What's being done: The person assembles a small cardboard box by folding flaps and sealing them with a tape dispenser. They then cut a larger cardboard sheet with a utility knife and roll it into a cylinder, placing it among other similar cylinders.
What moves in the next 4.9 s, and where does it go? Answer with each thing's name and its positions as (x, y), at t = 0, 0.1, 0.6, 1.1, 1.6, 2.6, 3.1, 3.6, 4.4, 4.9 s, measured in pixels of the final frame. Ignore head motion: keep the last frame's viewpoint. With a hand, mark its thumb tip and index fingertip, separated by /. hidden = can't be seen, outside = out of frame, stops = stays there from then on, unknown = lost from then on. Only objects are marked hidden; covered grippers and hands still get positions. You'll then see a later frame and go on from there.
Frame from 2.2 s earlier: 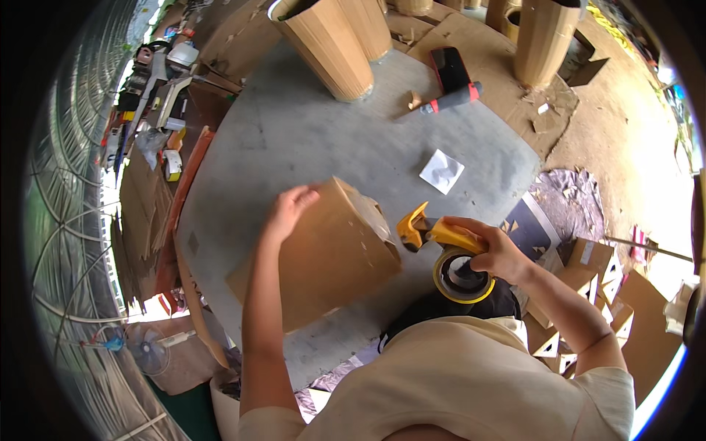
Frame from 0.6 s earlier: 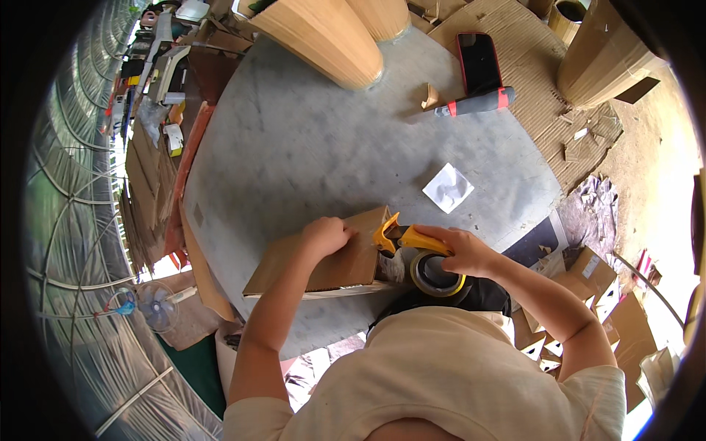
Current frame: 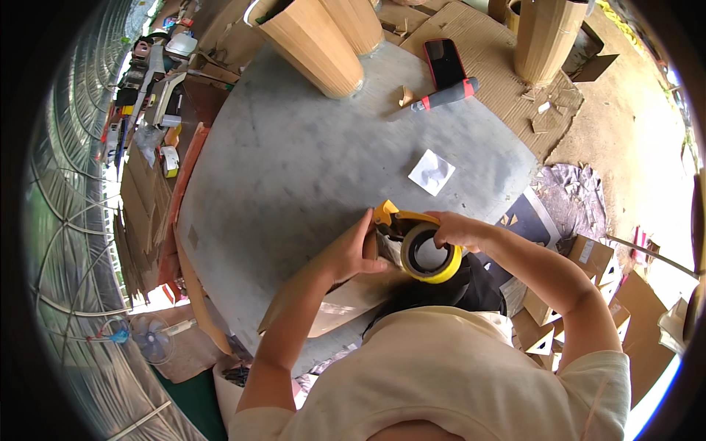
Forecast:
triangular cardboard box: (336, 289) (339, 289) (338, 293) (344, 298) (341, 292) (338, 289) (306, 229) (312, 240) (339, 296) (350, 305)
yellow tape dispenser: (419, 237) (425, 242) (431, 280) (421, 348) (392, 321) (475, 277) (427, 222) (381, 202) (394, 233) (418, 249)
left hand: (384, 267)/(370, 208) (385, 266)/(376, 209) (388, 272)/(399, 240) (391, 259)/(395, 248) (398, 257)/(400, 246) (339, 253)/(329, 231) (355, 249)/(360, 216) (336, 183)/(343, 195) (376, 260)/(352, 215) (365, 249)/(369, 225)
right hand: (437, 244)/(413, 223) (441, 250)/(417, 227) (449, 298)/(435, 259) (428, 367)/(436, 332) (402, 329)/(398, 300) (495, 298)/(491, 259) (454, 235)/(432, 194) (407, 216)/(386, 177) (416, 231)/(389, 208) (440, 261)/(418, 234)

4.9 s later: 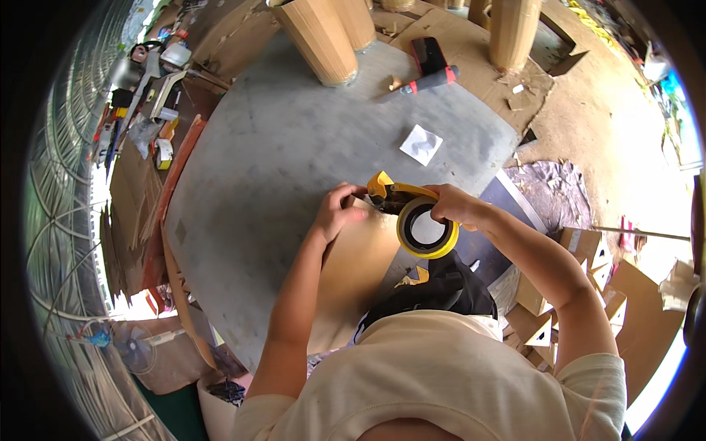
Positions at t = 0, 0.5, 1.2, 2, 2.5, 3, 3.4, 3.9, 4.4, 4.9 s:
triangular cardboard box: (347, 276) (350, 274) (349, 280) (354, 269) (339, 267) (333, 266) (349, 280) (325, 250) (334, 238) (334, 238)
yellow tape dispenser: (415, 212) (416, 292) (398, 276) (431, 257) (460, 120) (454, 95) (475, 95) (485, 79) (456, 84) (485, 91)
red and black utility knife: (422, 84) (422, 84) (422, 84) (422, 84) (422, 84) (422, 84) (422, 84) (422, 84) (422, 84) (425, 110)
left hand: (363, 213)/(366, 193) (368, 207)/(370, 199) (369, 211)/(375, 206) (364, 234)/(343, 200) (356, 260)/(326, 236) (312, 271)/(297, 267) (288, 316)/(293, 337) (256, 321)/(267, 316) (329, 175)/(295, 153) (368, 100)/(369, 95)
right hand: (438, 220)/(414, 199) (432, 309)/(433, 268) (404, 268)/(390, 256) (441, 251)/(415, 242) (483, 133)/(471, 104) (478, 110)/(463, 80) (496, 117)/(491, 81) (507, 98)/(497, 60) (485, 109)/(472, 64) (514, 121)/(505, 74)

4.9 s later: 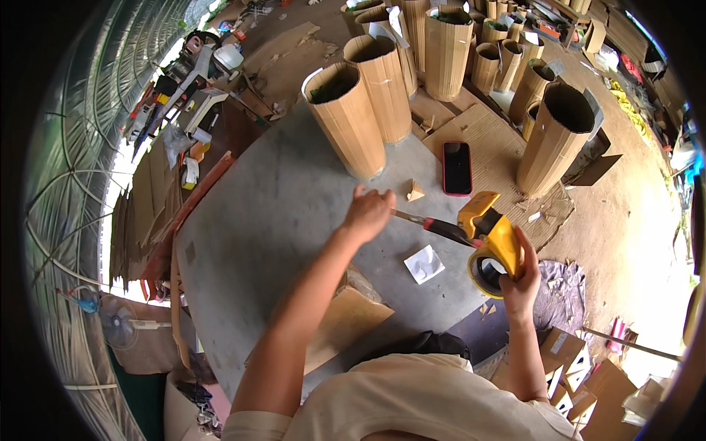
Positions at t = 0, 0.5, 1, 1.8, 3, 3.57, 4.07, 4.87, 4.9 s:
triangular cardboard box: (331, 325) (331, 325) (331, 325) (331, 325) (331, 325) (325, 325) (319, 331) (295, 304) (294, 297)
yellow tape dispenser: (492, 243) (461, 245) (545, 264) (427, 341) (362, 353) (369, 332) (361, 318) (380, 340) (381, 339)
red and black utility knife: (437, 227) (432, 290) (368, 198) (321, 200) stops
left hand: (385, 209)/(387, 204) (455, 279)/(464, 244) (371, 226)/(364, 188) (383, 340)/(396, 334) (324, 264)/(326, 258) (333, 268)/(331, 253) (354, 277)/(345, 280) (312, 242)/(307, 244) (307, 236)/(302, 239)
right hand: (509, 277)/(517, 230) (490, 284)/(493, 229) (546, 305)/(567, 252) (429, 389)/(465, 328) (381, 383)/(364, 361) (386, 363)/(370, 337) (381, 347)/(365, 325) (396, 363)/(385, 343) (395, 362)/(384, 343)

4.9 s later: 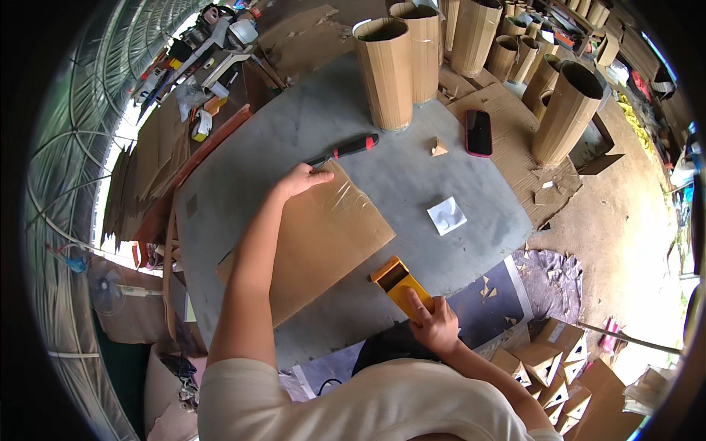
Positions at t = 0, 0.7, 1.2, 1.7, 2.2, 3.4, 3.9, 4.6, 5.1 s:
triangular cardboard box: (309, 243) (339, 282) (330, 274) (280, 245) (331, 292) (271, 267) (282, 266) (322, 294) (322, 294)
yellow tape dispenser: (403, 288) (383, 252) (399, 262) (343, 229) (374, 252) (311, 229) (324, 224) (389, 316) (370, 296)
left hand: (332, 176)/(324, 184) (346, 217)/(343, 216) (334, 214)/(326, 217) (286, 183)/(280, 186) (344, 233)/(325, 222) (260, 203)/(265, 205) (267, 209)/(264, 203) (317, 337)/(355, 319) (275, 296)/(282, 300)
right hand: (414, 318)/(408, 290) (413, 279)/(392, 250) (427, 289)/(407, 261) (372, 252)/(348, 224) (402, 276)/(378, 250) (338, 247)/(310, 223) (324, 242)/(316, 233) (424, 315)/(398, 314) (409, 302)/(373, 298)

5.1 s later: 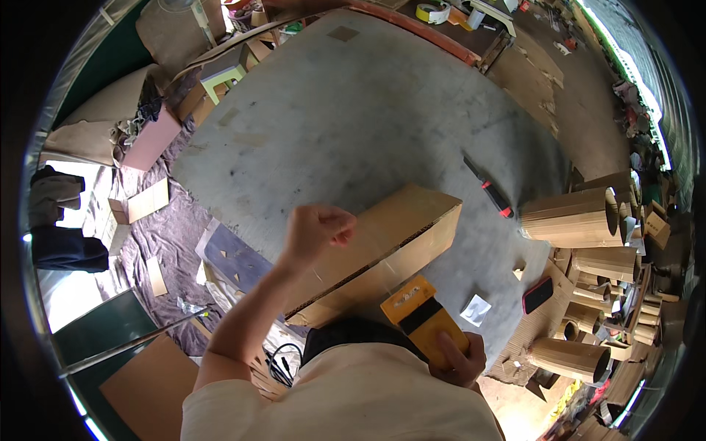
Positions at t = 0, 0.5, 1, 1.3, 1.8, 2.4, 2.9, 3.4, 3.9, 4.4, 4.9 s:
triangular cardboard box: (375, 256) (375, 254) (370, 257) (370, 259) (358, 229) (325, 186) (359, 263) (343, 215) (326, 168) (333, 195) (340, 193)
yellow tape dispenser: (425, 322) (406, 294) (399, 281) (404, 300) (398, 291) (356, 217) (391, 304) (387, 301) (348, 191) (380, 234) (371, 221)
left hand: (353, 220)/(353, 228) (367, 233)/(363, 231) (395, 234)/(389, 225) (403, 247)/(372, 230) (367, 200)/(333, 189) (347, 181)/(330, 153) (385, 270)/(366, 239) (353, 192)/(337, 177) (348, 135)/(346, 133) (347, 178)/(329, 159) (344, 184)/(329, 159)
right hand: (436, 352)/(437, 335) (418, 334)/(417, 301) (412, 318)/(413, 292) (410, 323)/(414, 301) (404, 321)/(413, 300) (365, 250)/(362, 215) (404, 329)/(402, 308) (392, 333)/(397, 311) (353, 234)/(357, 196) (389, 266)/(388, 235) (384, 238)/(378, 221)

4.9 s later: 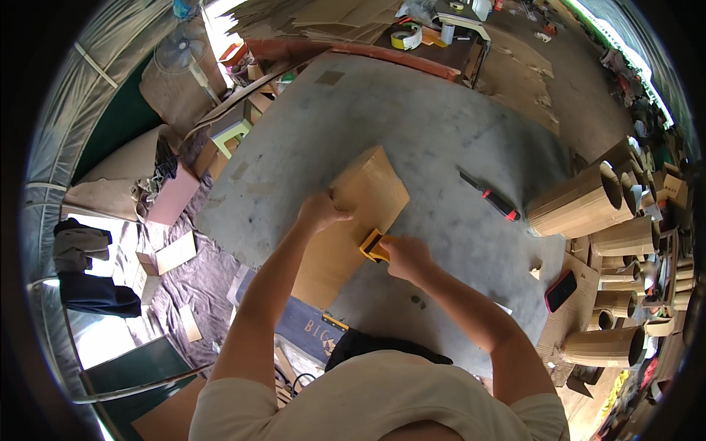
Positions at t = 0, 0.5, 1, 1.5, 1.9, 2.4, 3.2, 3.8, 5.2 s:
triangular cardboard box: (347, 226) (335, 225) (361, 243) (384, 268) (385, 251) (370, 255) (362, 266) (370, 266) (374, 276)
yellow tape dispenser: (381, 248) (392, 251) (447, 334) (496, 287) (497, 274) stops
red and black utility knife: (492, 196) (492, 196) (492, 196) (492, 196) (492, 196) (492, 196) (476, 197) (415, 286) (457, 355)
left hand: (349, 217)/(334, 197) (344, 217)/(337, 186) (342, 273)/(370, 246) (400, 256)/(396, 235) (295, 193)/(300, 193) (286, 288)/(288, 275) (349, 294)/(350, 260) (405, 277)/(398, 258) (401, 278)/(400, 252)
right hand: (394, 261)/(386, 247) (406, 266)/(399, 247) (447, 355)/(464, 328) (490, 305)/(508, 291) (447, 271)/(440, 270) (448, 284)/(446, 275) (478, 217)/(487, 210) (402, 305)/(413, 306) (447, 348)/(452, 355)

